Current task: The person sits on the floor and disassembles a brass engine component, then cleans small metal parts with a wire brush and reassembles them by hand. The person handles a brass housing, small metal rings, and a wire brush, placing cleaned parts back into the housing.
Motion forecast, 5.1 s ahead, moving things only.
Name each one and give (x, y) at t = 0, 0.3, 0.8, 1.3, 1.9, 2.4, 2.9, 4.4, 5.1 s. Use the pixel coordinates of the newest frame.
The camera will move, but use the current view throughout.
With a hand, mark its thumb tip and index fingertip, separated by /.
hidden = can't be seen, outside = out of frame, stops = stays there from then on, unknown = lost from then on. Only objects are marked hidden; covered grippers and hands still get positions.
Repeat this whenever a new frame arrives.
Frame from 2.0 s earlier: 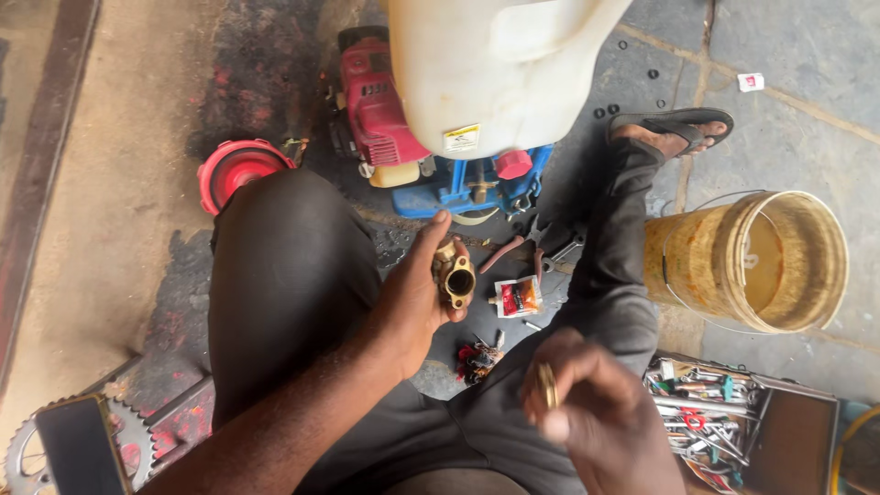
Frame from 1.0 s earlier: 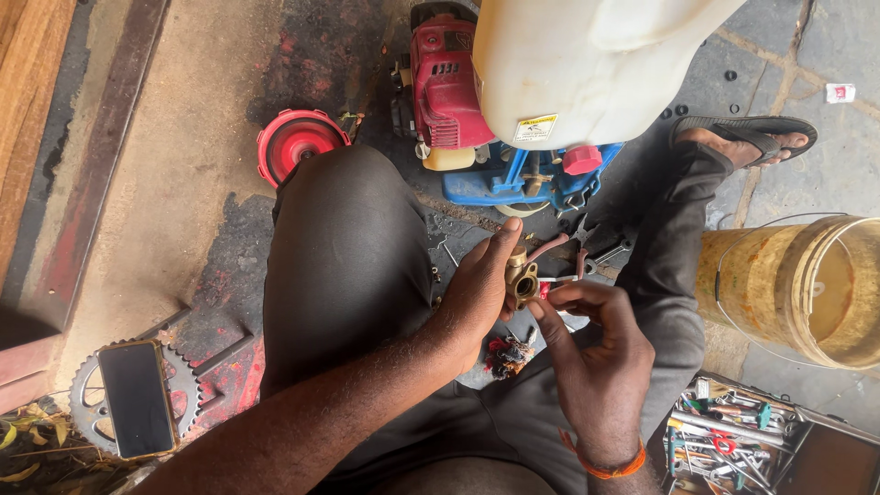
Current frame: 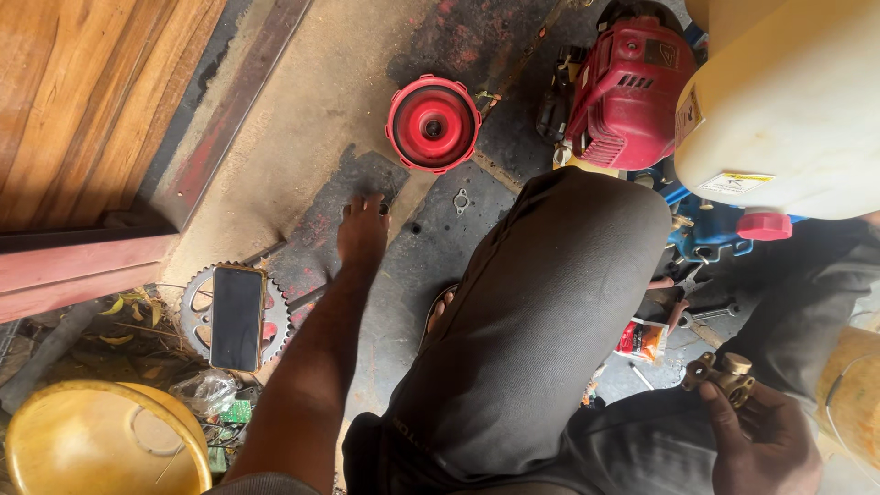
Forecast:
brass flanged housing: (720, 377) (715, 377) (670, 355) (609, 358) (612, 355) (624, 358) (628, 353) (615, 271) (610, 279)
small round brass insert: hidden hidden hidden hidden (716, 400) (699, 387) hidden hidden hidden
small metal ring: (384, 209) (390, 183) (761, 296) hidden hidden hidden (737, 374) hidden hidden
left hand: (401, 204)/(387, 168) (390, 145)/(408, 146) (796, 282)/(782, 275) (706, 354)/(697, 365) (692, 313)/(699, 343) (728, 334)/(713, 339) (750, 383)/(738, 362) (375, 35)/(387, 19) (480, 191)/(493, 163)
right hand: (710, 391)/(734, 390) (707, 390)/(739, 387) (719, 422)/(758, 407) (660, 420)/(697, 395) (720, 406)/(724, 382) (701, 393)/(719, 391) (759, 408)/(701, 348) (640, 257)/(659, 245) (692, 291)/(733, 272)

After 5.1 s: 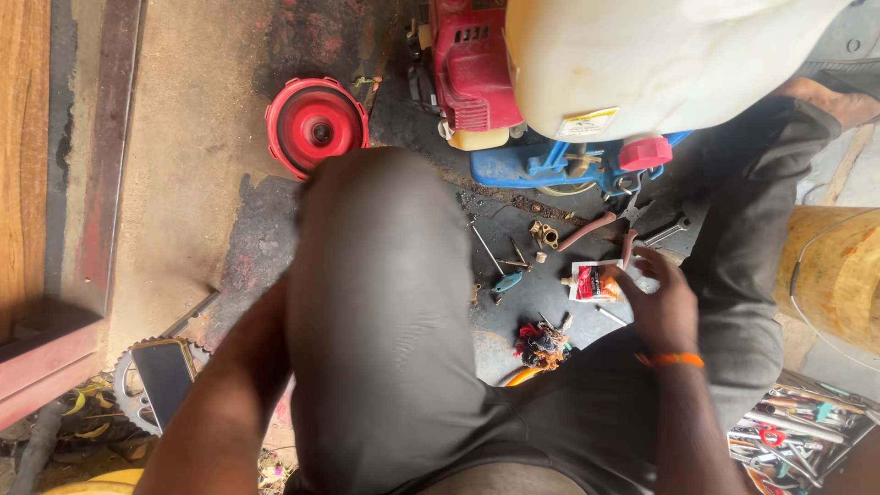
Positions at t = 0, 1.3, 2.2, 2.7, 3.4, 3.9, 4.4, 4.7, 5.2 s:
white oval gasket: hidden (267, 274) (692, 409) (641, 394) (655, 409) (597, 336) (232, 229) (323, 233) (361, 220)
multicoloured cleaning rag: (542, 345) hidden (642, 369) (607, 373) (685, 362) (664, 334) hidden hidden hidden
left hand: (367, 198)/(372, 165) (250, 225)/(286, 203) (683, 415)/(700, 338) (639, 390)/(660, 377) (635, 393)/(650, 373) (572, 316)/(590, 296) (244, 188)/(247, 165) (333, 203)/(328, 193) (361, 186)/(363, 176)
right hand: (590, 244)/(628, 211) (499, 362)/(513, 331) (704, 432)/(668, 352) (603, 397)/(608, 367) (720, 380)/(693, 354) (686, 348)/(662, 327) (547, 324)/(547, 304) (574, 301)/(590, 269) (651, 312)/(740, 275)

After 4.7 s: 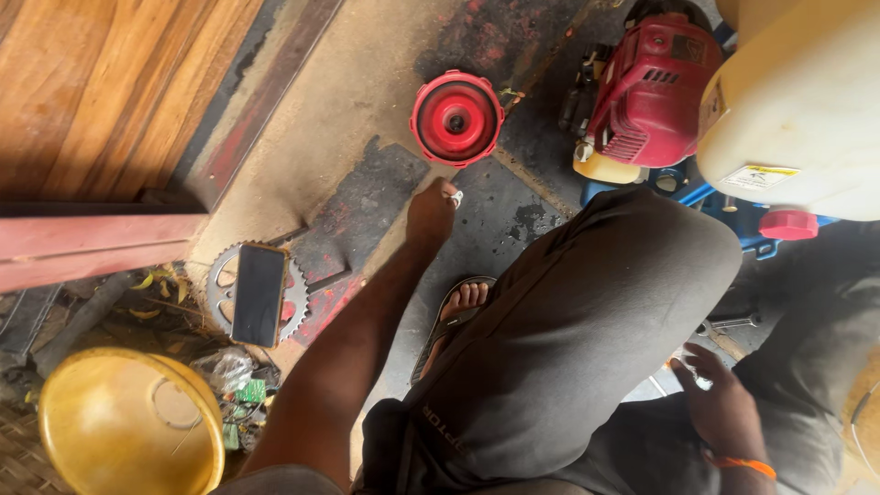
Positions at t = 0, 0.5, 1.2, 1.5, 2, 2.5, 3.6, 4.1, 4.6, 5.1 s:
white oval gasket: (455, 198) (483, 201) hidden hidden hidden hidden hidden hidden hidden hidden
bunch of small dark metal valve rings: hidden hidden hidden hidden hidden hidden (762, 416) (741, 406) (737, 399) (752, 395)
left hand: (469, 177)/(467, 167) (491, 172)/(495, 165) (478, 228)/(468, 196) (467, 235)/(448, 204) (439, 229)/(420, 213) (452, 176)/(456, 184) (738, 419)/(735, 399) (727, 416)/(736, 393) (724, 399)/(725, 385) (733, 383)/(732, 379)
right hand: (659, 339)/(678, 318) (732, 374)/(828, 369) (667, 355)/(709, 332) (577, 306)/(587, 281) (534, 266)/(561, 270) (569, 273)/(575, 272) (743, 438)/(803, 426) (709, 431)/(771, 412) (717, 413)/(747, 396) (733, 424)/(766, 388)

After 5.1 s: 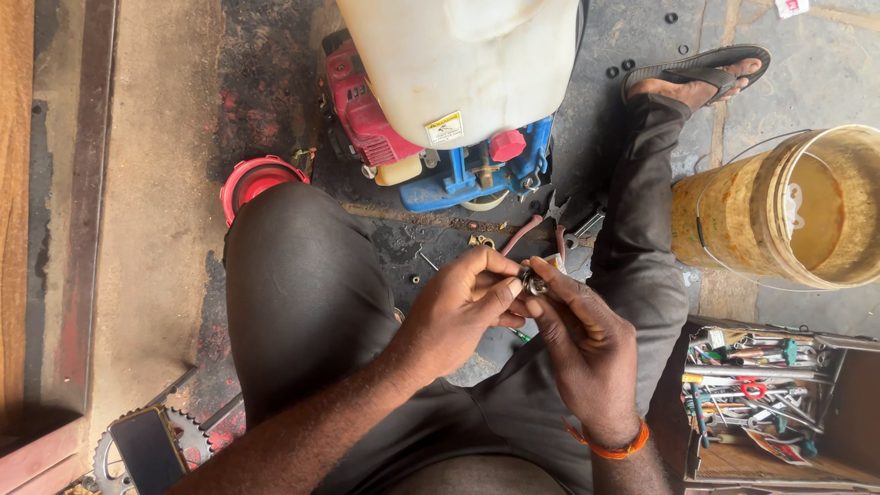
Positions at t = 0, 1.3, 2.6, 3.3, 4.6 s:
bunch of small dark metal valve rings: (532, 282) (521, 279) (526, 296) (521, 297) (496, 293)
left hand: (513, 282)/(519, 278) (508, 260)/(526, 278) (514, 276)/(524, 294) (513, 271)/(527, 290) (470, 225)/(533, 263)
right hand: (532, 313)/(537, 270) (510, 309)/(534, 271) (535, 300)/(545, 285) (551, 298)/(554, 283) (638, 282)/(681, 272)

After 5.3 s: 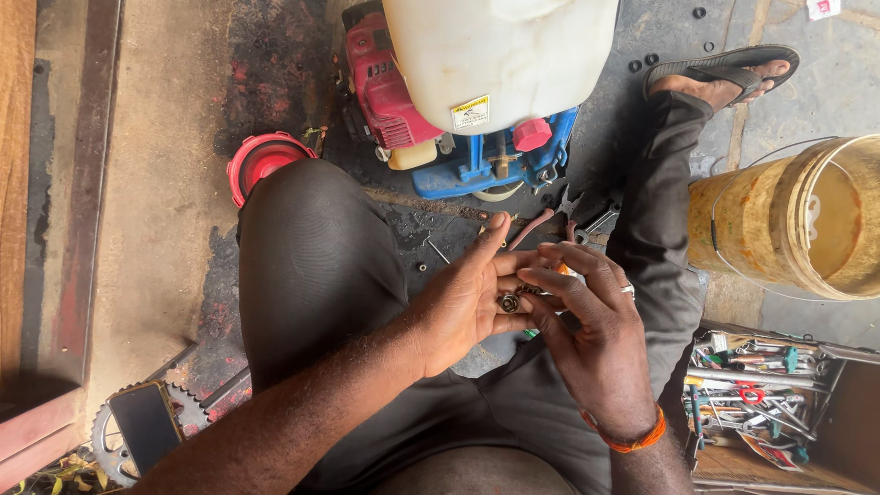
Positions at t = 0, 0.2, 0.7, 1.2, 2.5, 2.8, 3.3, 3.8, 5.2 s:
bunch of small dark metal valve rings: (517, 297) (519, 298) (517, 302) hidden (502, 284) (505, 286) (507, 289) (507, 288) (498, 286)
left hand: (492, 217)/(555, 261) (506, 224)/(558, 267) (539, 268)/(560, 276) (541, 279)/(551, 280) (542, 285)/(549, 282) (547, 292)/(552, 285) (551, 300)/(554, 294) (550, 300)/(555, 292) (540, 288)/(547, 287)
right hand: (522, 307)/(526, 272) (541, 308)/(546, 275) (570, 305)/(576, 275) (557, 309)/(567, 282) (598, 308)/(597, 280) (569, 312)/(571, 291) stops

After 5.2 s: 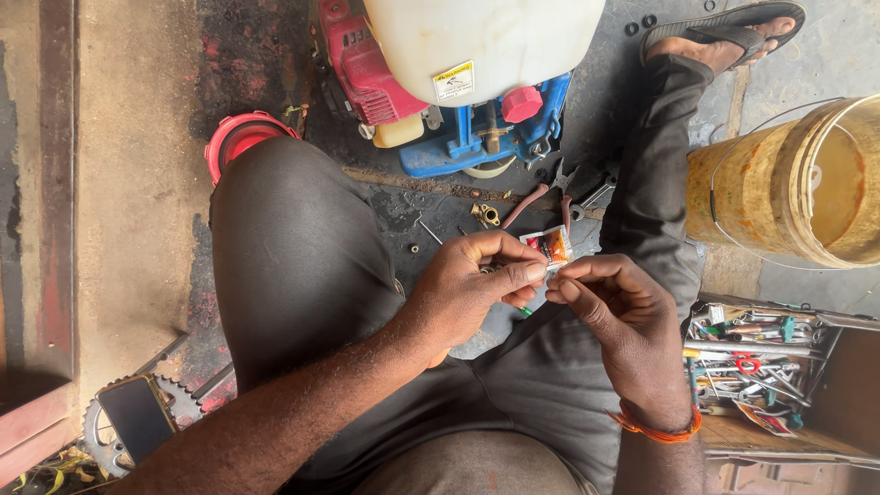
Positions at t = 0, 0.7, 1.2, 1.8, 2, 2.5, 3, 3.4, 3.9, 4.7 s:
bunch of small dark metal valve rings: (491, 267) (499, 269) (500, 271) (501, 270) (502, 268) (503, 268) (496, 263) (500, 261) (510, 267) (509, 270)
thin wire spring: (551, 274) (565, 279) (573, 282) (581, 279) (580, 278) (581, 278) (561, 270) (569, 275) hidden hidden
left hand: (535, 267)/(542, 265) (548, 278)/(550, 272) (546, 278)/(540, 276) (547, 278)/(541, 274) (547, 278)/(541, 274) (546, 276)/(541, 272) (539, 265)/(541, 264) (504, 219)/(539, 245) (514, 235)/(547, 236) (510, 223)/(556, 233)
right hand: (569, 290)/(568, 271) (598, 285)/(595, 274) (617, 286)/(617, 278) (639, 282)/(639, 275) (637, 282)/(639, 277) (639, 280)/(639, 275) (601, 277)/(590, 257) (596, 285)/(594, 266) (561, 298)/(569, 273) (509, 301)/(521, 279)

